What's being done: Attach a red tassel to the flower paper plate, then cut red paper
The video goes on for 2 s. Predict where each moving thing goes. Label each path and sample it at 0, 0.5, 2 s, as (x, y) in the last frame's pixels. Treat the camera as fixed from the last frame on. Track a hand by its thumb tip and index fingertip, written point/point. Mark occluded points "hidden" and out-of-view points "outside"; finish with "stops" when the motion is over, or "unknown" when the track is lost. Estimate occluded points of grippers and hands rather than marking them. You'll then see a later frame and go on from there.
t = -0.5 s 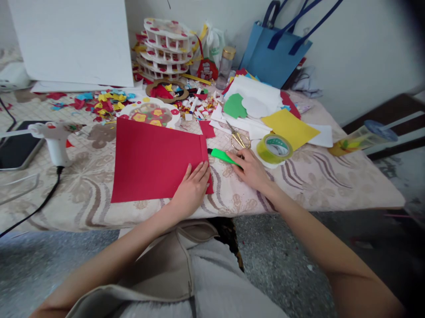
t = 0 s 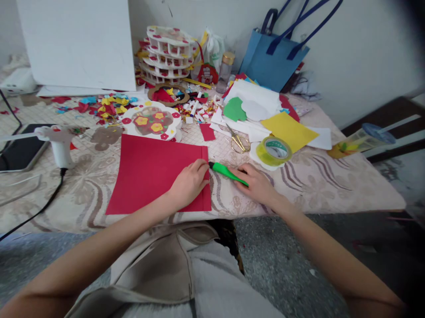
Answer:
left hand: (207, 181)/(210, 171) (208, 183)/(209, 153) unknown

